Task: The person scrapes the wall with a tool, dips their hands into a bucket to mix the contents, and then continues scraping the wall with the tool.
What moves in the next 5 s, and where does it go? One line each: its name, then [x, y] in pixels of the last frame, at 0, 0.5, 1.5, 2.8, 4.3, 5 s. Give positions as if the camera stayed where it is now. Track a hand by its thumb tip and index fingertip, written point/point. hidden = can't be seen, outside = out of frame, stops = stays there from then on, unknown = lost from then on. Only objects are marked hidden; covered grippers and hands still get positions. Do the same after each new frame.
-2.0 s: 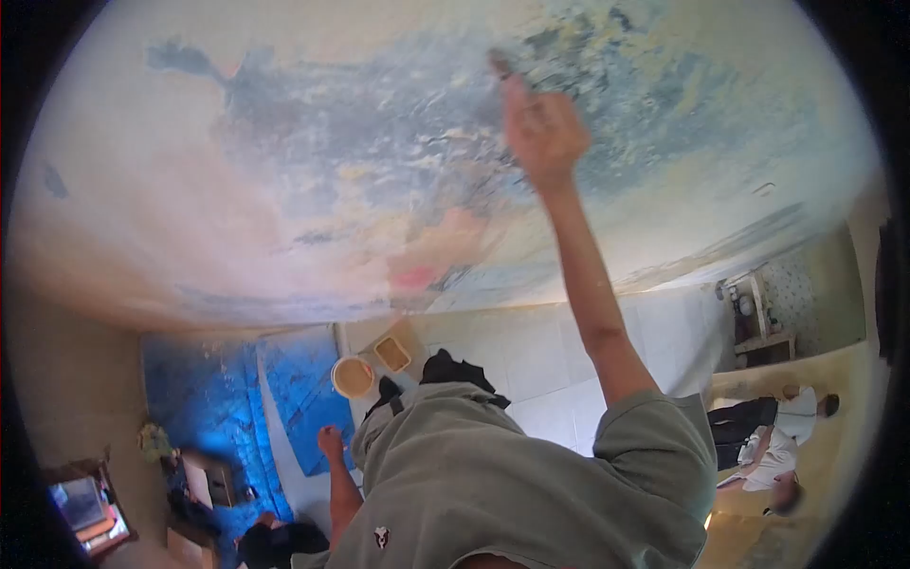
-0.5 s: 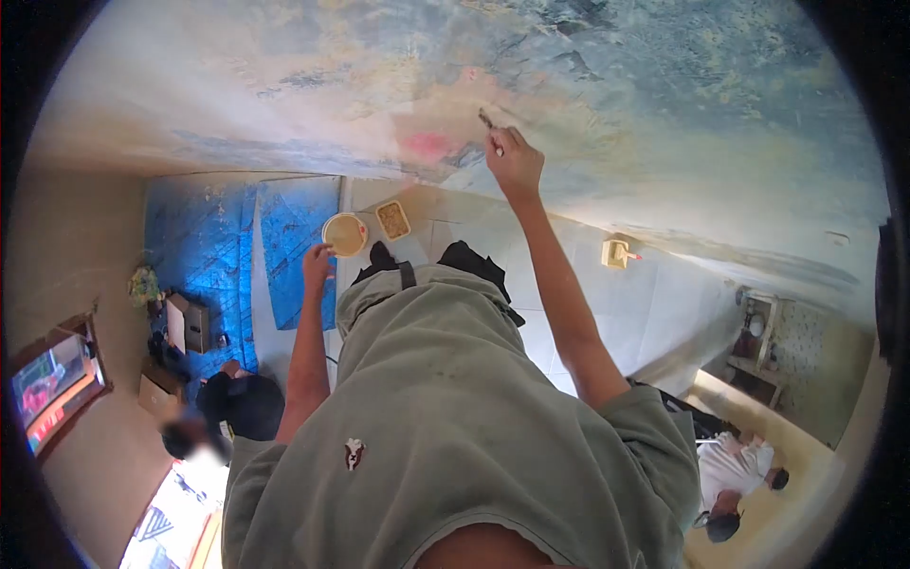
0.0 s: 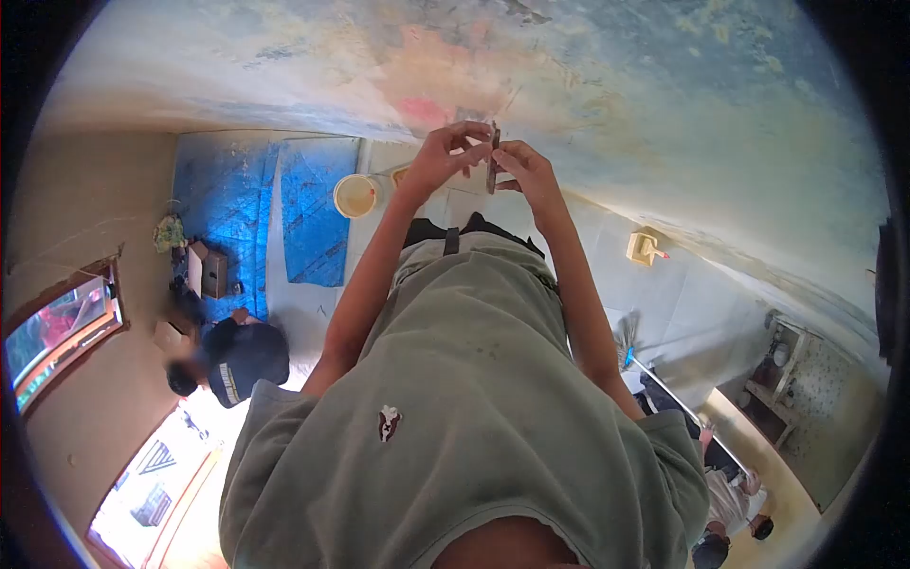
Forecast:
small metal scraper: [493, 156] [465, 156] [376, 126] [438, 45] [421, 57] [432, 35]
left hand: [483, 145]/[488, 136] [454, 143]/[453, 140] [332, 130]/[346, 137] [295, 155]/[310, 154] [289, 148]/[306, 147] [265, 163]/[281, 160]
right hand: [499, 152]/[493, 151] [481, 175]/[477, 172] [385, 135]/[390, 129] [438, 44]/[447, 60] [432, 54]/[438, 64] [436, 29]/[443, 49]

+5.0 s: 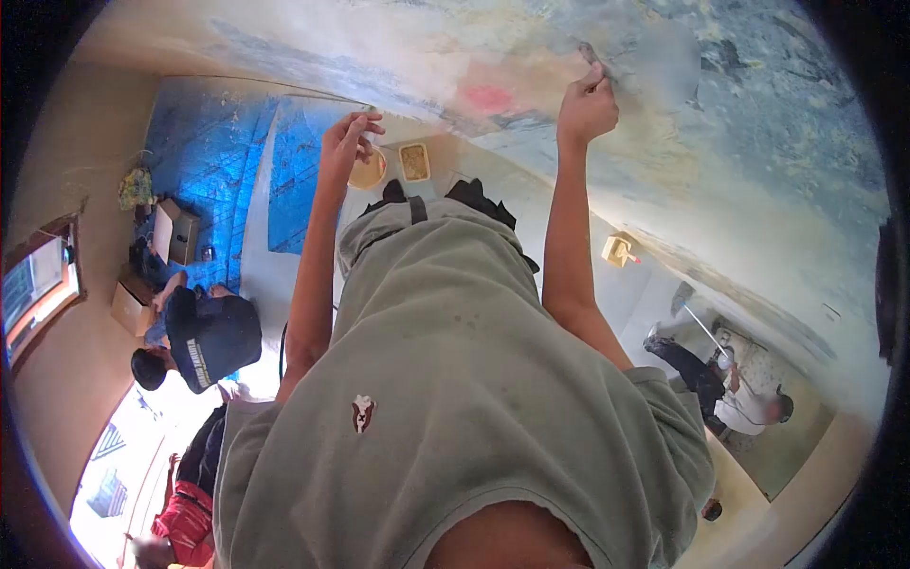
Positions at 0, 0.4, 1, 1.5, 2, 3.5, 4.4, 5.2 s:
small metal scraper: [594, 63] [590, 84] [668, 119] [626, 121] [561, 153] [660, 49] [668, 11] [675, 4]
left hand: [363, 116]/[379, 117] [393, 106]/[407, 109] [547, 125]/[552, 130] [588, 153]/[588, 151] [550, 160]/[549, 146] [457, 120]/[458, 100] [369, 118]/[375, 109] [363, 124]/[371, 119]
right hand: [605, 63]/[596, 78] [599, 88]/[593, 104] [665, 132]/[653, 145] [634, 135]/[631, 145] [558, 155]/[561, 150] [642, 41]/[658, 39] [664, 34]/[667, 6] [673, 26]/[673, 9]

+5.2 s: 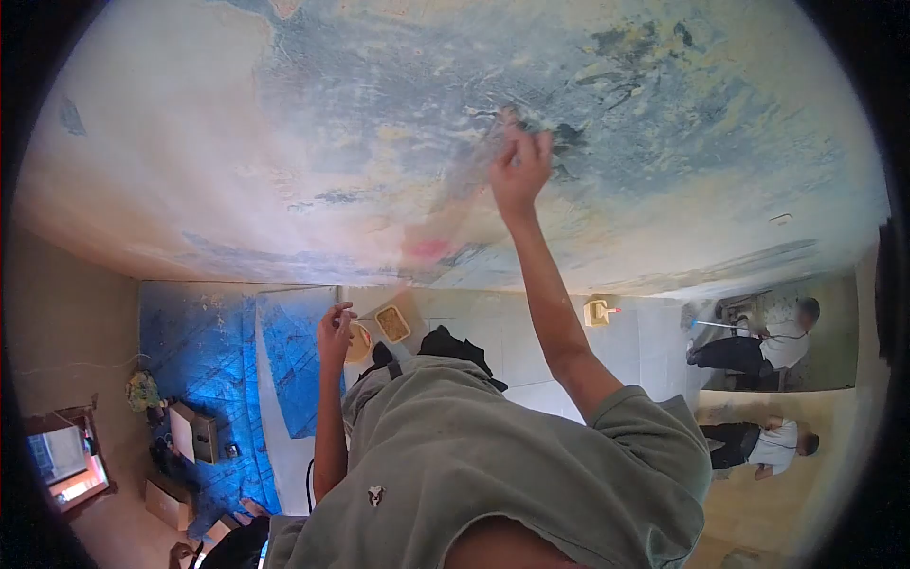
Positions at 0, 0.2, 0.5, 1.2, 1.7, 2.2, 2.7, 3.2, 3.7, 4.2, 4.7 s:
small metal scraper: [513, 125] [518, 128] [498, 138] [510, 132] [511, 132] [506, 138] [543, 152] [488, 167] [541, 139] [479, 138] [496, 135]
left hand: [346, 311]/[350, 305] [348, 311]/[352, 306] [348, 313]/[353, 307] [348, 311]/[352, 304] [349, 316]/[354, 309] [350, 314]/[355, 307] [329, 376]/[333, 376] [333, 382]/[335, 382] [337, 366]/[340, 369] [342, 386]/[343, 387] [328, 378]/[332, 379]
right hand: [520, 143]/[513, 133] [513, 154]/[504, 123] [506, 160]/[497, 134] [514, 160]/[503, 130] [517, 154]/[510, 131] [509, 155]/[504, 135] [523, 147]/[526, 133] [500, 180]/[498, 161] [526, 159]/[525, 147] [497, 158]/[493, 122] [501, 159]/[500, 126]

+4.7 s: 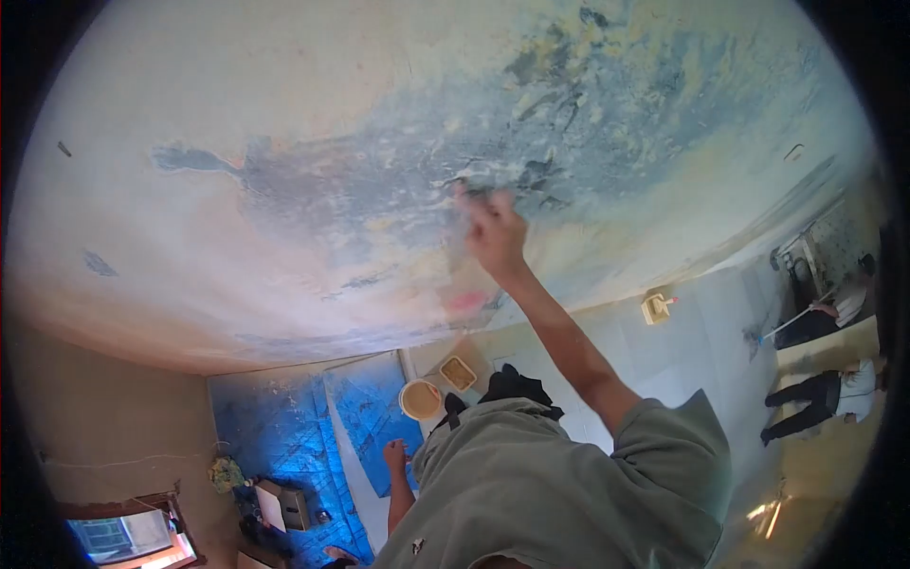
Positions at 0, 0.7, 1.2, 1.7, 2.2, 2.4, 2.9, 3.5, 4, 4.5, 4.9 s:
small metal scraper: [469, 196] [482, 214] [492, 240] [552, 249] [563, 244] [586, 224] [533, 247] [486, 241] [484, 263] [463, 254] [452, 252]
left hand: [398, 439]/[403, 439] [398, 437]/[403, 436] [400, 441]/[405, 440] [414, 432]/[417, 432] [473, 396]/[476, 395] [479, 410]/[481, 407] [493, 451]/[493, 448] [459, 449]/[461, 445] [429, 454]/[432, 452] [410, 452]/[414, 457] [417, 460]/[419, 459]
right hand: [484, 216]/[467, 189] [488, 237]/[471, 211] [503, 258]/[495, 242] [549, 249]/[550, 252] [576, 246]/[568, 240] [584, 238]/[577, 231] [544, 247]/[531, 244] [503, 246]/[490, 245] [498, 265]/[477, 261] [475, 265]/[458, 259] [471, 252]/[453, 248]

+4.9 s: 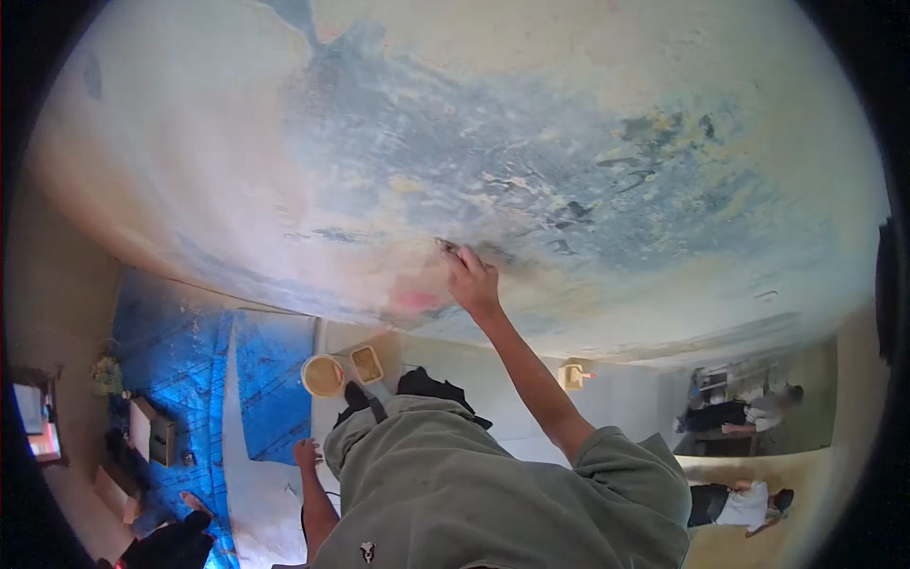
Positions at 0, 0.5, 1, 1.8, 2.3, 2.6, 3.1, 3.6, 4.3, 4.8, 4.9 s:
small metal scraper: [449, 248] [473, 231] [459, 232] [449, 244] [458, 230] [486, 205] [488, 220] [547, 288] [594, 295] [606, 293] [569, 296]
left hand: [308, 438]/[310, 438] [305, 419]/[308, 419] [309, 437]/[311, 437] [308, 432]/[311, 430] [306, 432]/[309, 431] [307, 431]/[309, 430] [309, 434]/[310, 433] [314, 417]/[318, 417] [387, 376]/[387, 375] [382, 418]/[380, 418] [381, 420]/[379, 420]
right hand: [467, 256]/[453, 244] [470, 256]/[458, 235] [467, 251]/[454, 231] [458, 256]/[442, 242] [460, 256]/[444, 236] [474, 242]/[459, 224] [481, 243]/[476, 223] [536, 293]/[541, 287] [586, 302]/[590, 294] [599, 292]/[605, 285] [568, 300]/[572, 292]

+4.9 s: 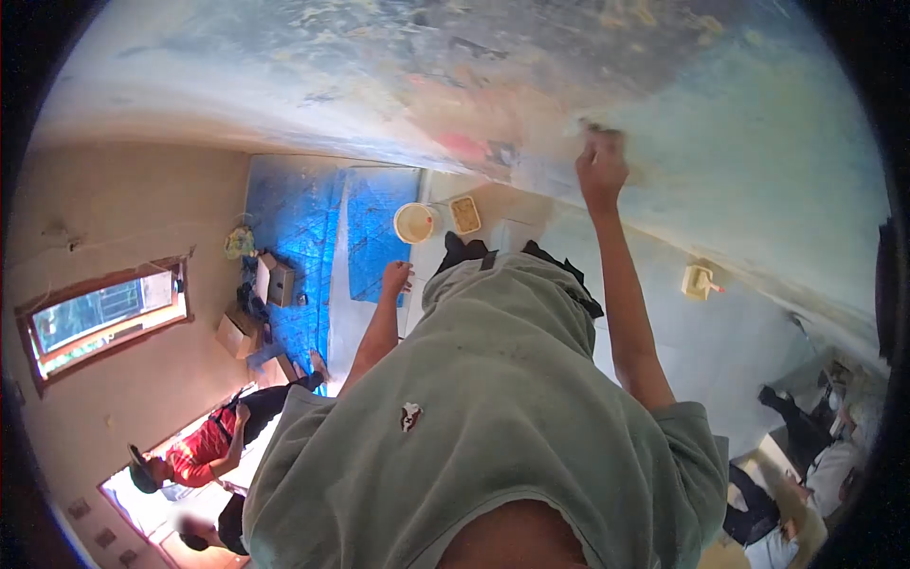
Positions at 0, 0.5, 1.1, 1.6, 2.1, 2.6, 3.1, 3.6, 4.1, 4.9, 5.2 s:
small metal scraper: [591, 131] [582, 69] outside hidden hidden outside outside [307, 46] [379, 194] [386, 251] [395, 242]
left hand: [407, 263]/[410, 263] [412, 213]/[417, 212] [357, 256]/[358, 260] [352, 247]/[357, 247] [352, 250]/[357, 250] [356, 238]/[362, 239] [352, 258]/[357, 259] [355, 234]/[359, 237] [357, 212]/[369, 213] [388, 264]/[388, 266] [397, 251]/[396, 254]
right hand: [594, 138]/[593, 124] [561, 61]/[564, 51] outside unknown

